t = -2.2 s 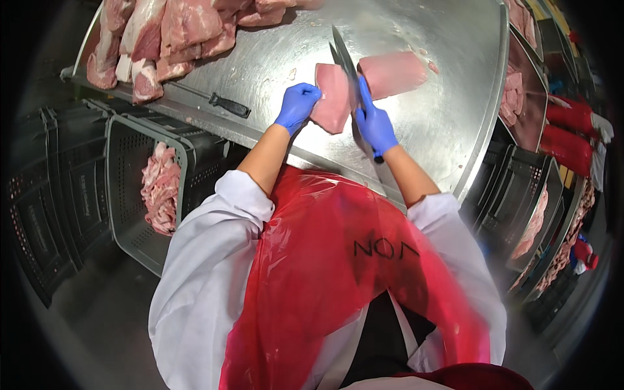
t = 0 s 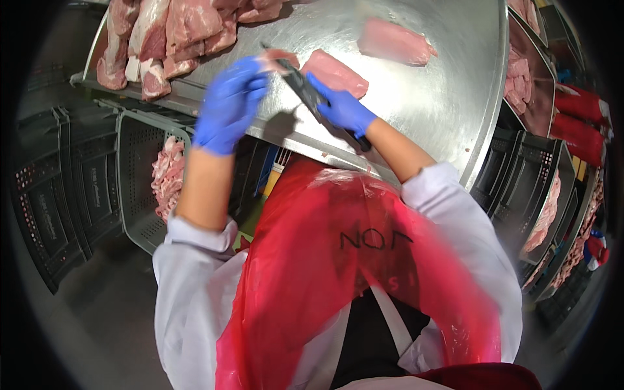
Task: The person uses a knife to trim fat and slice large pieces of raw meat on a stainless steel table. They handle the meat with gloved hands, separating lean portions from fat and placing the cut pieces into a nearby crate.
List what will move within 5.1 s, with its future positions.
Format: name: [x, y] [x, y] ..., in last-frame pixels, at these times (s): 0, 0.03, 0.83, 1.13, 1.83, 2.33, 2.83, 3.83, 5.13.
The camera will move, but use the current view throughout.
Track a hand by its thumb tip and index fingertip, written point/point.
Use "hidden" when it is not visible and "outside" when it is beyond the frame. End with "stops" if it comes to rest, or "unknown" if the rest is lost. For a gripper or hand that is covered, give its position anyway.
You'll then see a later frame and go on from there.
large black-handled knife: [307, 93] [309, 98] [443, 146] [466, 180] [416, 80] [408, 85] [408, 54] [451, 160] [436, 119]
short lean pork portion: [335, 75] [335, 75] [331, 77] [427, 53] hidden hidden hidden hidden hidden
longer lean pork portion: [395, 43] [395, 43] [395, 43] [395, 43] [381, 64] [383, 63] [377, 53] [446, 30] hidden
small thin meat trimming: [277, 59] [258, 59] hidden hidden hidden hidden hidden hidden hidden
long whole pork loin: [193, 21] [193, 21] [193, 21] [193, 21] [193, 21] [193, 21] [193, 21] [193, 21] outside
left hand: [255, 62]/[260, 61] [226, 72]/[232, 67] [315, 85]/[313, 65] [420, 47]/[419, 42] [384, 66]/[387, 42] [386, 60]/[387, 37] [378, 52]/[381, 29] [449, 27]/[443, 11] [191, 10]/[188, 16]
right hand: [320, 107]/[311, 76] [327, 115]/[318, 84] [437, 179]/[452, 152] [453, 203]/[470, 188] [415, 105]/[426, 84] [409, 119]/[416, 91] [400, 76]/[410, 58] [438, 193]/[457, 174] [432, 143]/[444, 123]

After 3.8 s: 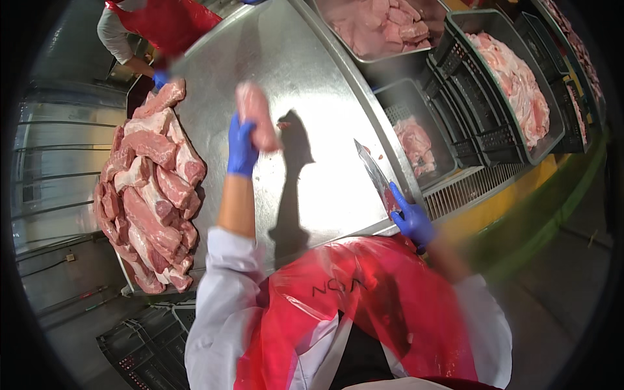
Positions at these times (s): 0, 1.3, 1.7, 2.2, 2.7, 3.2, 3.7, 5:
large black-handled knife: [378, 180] [346, 158] [348, 158] [348, 155] [346, 153] [336, 152] [290, 98] [287, 151]
long whole pork loin: [148, 219] [134, 233] [125, 235] [123, 231] [242, 205] [258, 169] [271, 143] [258, 158]
left hand: [252, 118]/[248, 101] [161, 228]/[163, 230] [154, 230]/[154, 229] [205, 235]/[196, 228] [254, 152]/[223, 158] [249, 137]/[250, 123] [275, 115]/[252, 98] [270, 146]/[255, 127]
right hand: [394, 215]/[395, 183] [359, 180]/[355, 152] [359, 178]/[355, 152] [360, 180]/[360, 156] [351, 176]/[351, 151] [338, 175]/[341, 156] [290, 110]/[296, 87] [289, 159]/[288, 131]

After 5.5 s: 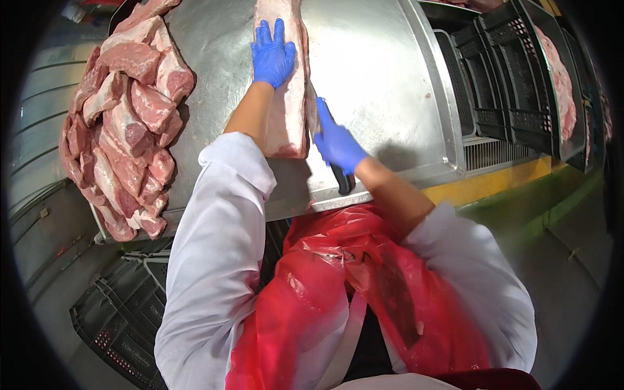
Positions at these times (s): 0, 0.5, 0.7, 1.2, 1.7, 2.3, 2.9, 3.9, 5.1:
large black-handled knife: [316, 119] [430, 159] [448, 163] [457, 112] [432, 87] [382, 40] [322, 6] [338, 81] [275, 83]
long whole pork loin: [288, 78] [273, 62] [279, 69] [297, 99] [297, 96] [293, 96] [297, 91] [289, 106] [289, 106]
short ragged meat trimming: hidden hidden hidden hidden hidden hidden [305, 3] [233, 6] hidden
long narrow meat strip: hidden hidden hidden hidden hidden [272, 94] [272, 94] [272, 94] [194, 150]
left hand: [291, 43]/[276, 20] [277, 55]/[257, 40] [271, 66]/[282, 55] [311, 77]/[284, 43] [300, 21]/[281, 22] [276, 11]/[261, 12] [305, 0]/[298, 8] outside [124, 122]/[132, 119]
right hand: [319, 136]/[324, 100] [431, 205]/[442, 164] [446, 201]/[460, 166] [461, 148]/[469, 112] [440, 124]/[443, 87] [382, 51]/[385, 22] [333, 22]/outside [382, 86]/[347, 63] [286, 95]/[273, 66]

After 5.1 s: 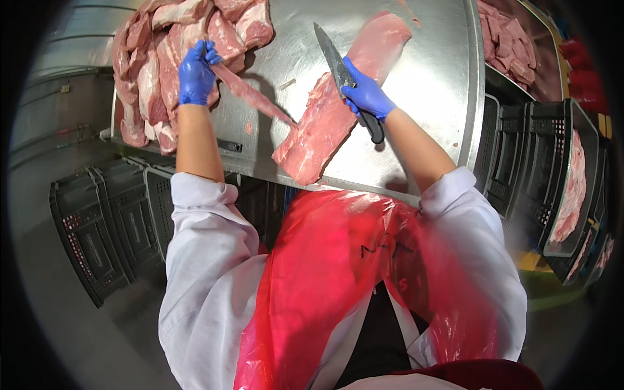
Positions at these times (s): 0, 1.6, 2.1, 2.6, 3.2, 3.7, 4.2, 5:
large black-handled knife: [341, 76] [286, 179] [382, 115] [406, 124] [392, 97] [443, 117] [480, 177] [486, 168]
long whole pork loin: [336, 102] [336, 102] [336, 102] [336, 102] [336, 102] [348, 92] [338, 96] [356, 84]
long narrow meat strip: [252, 96] [114, 217] hidden hidden hidden hidden hidden hidden
small meat scrap: [319, 90] [319, 90] [319, 90] [287, 118] [172, 255] hidden hidden hidden
left hand: [199, 42]/[207, 44] [37, 267]/[38, 250] [249, 89]/[236, 72] [311, 102]/[309, 105] [161, 238]/[162, 241] [351, 119]/[327, 78] [326, 94]/[359, 85] [424, 111]/[432, 102]
right hand: [346, 90]/[345, 62] [304, 188]/[280, 163] [388, 140]/[391, 105] [405, 153]/[419, 120] [390, 115]/[405, 85] [434, 143]/[454, 118] [462, 202]/[485, 186] [469, 192]/[493, 175]

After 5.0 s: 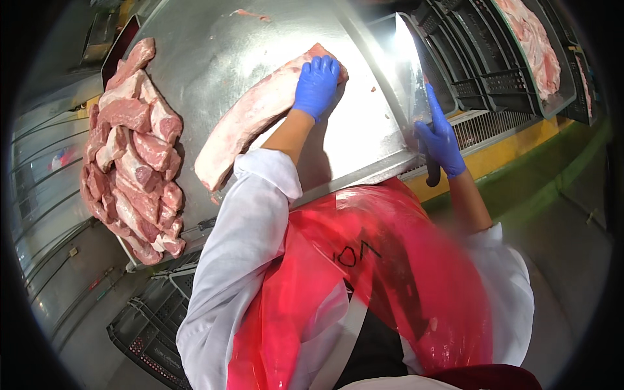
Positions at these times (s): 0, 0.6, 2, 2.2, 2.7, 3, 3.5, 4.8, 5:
large black-handled knife: [417, 88] [349, 67] [297, 94] [289, 101] [268, 136] [257, 152] [234, 159] [193, 195] [237, 233]
long whole pork loin: [265, 105] [242, 113] [258, 110] [251, 109] stops
long strip of pork fat: hidden hidden [277, 74] [268, 84] [253, 103] [242, 112] [231, 128] [173, 137] [150, 182]
left hand: [329, 83]/[331, 69] [293, 65]/[280, 66] [304, 57]/[297, 52] [298, 53]/[290, 52] [295, 60]/[273, 57] [277, 64]/[255, 62] [261, 94]/[241, 94] [230, 163]/[218, 147] [123, 190]/[111, 178]
right hand: [418, 122]/[430, 88] [348, 81]/[353, 44] [305, 124]/[305, 105] [282, 111]/[284, 89] [270, 143]/[265, 116] [258, 163]/[252, 138] [236, 168]/[232, 152] [200, 204]/[196, 188] [238, 227]/[215, 214]

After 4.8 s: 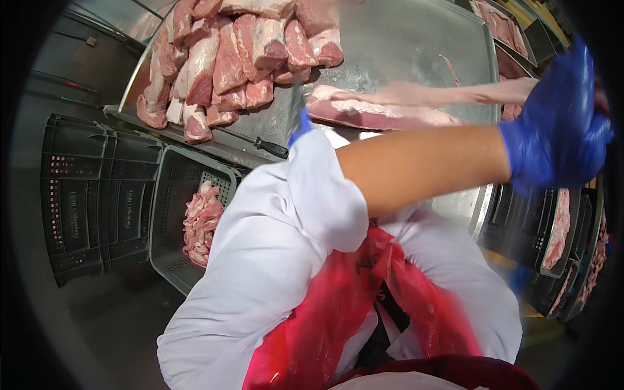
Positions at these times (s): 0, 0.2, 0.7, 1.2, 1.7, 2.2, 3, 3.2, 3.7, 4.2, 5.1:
large black-handled knife: [296, 112] [317, 179] [479, 230] [439, 203] [431, 175] [450, 180] [389, 162] [404, 183] [447, 216] [503, 247] [431, 109]
long strip of pork fat: [468, 94] [498, 107] [371, 159] [362, 164] [350, 168] [348, 152] [324, 164] [381, 131] [561, 186] hidden hidden
left hand: [490, 148]/[487, 134] [468, 70]/[460, 51] [340, 168]/[336, 147] [413, 174]/[412, 170] [432, 128]/[427, 120] [278, 129]/[275, 130] [368, 158]/[367, 156] [389, 122]/[385, 121] [561, 173]/[565, 171] [403, 174]/[407, 169] [207, 194]/[199, 177]
right hand: [297, 125]/[302, 110] [327, 176]/[316, 145] [477, 244]/[483, 215] [447, 227]/[450, 201] [444, 198]/[441, 173] [453, 206]/[462, 178] [411, 187]/[397, 162] [422, 205]/[415, 182] [450, 246]/[459, 222] [486, 268]/[503, 255] [425, 125]/[429, 119]

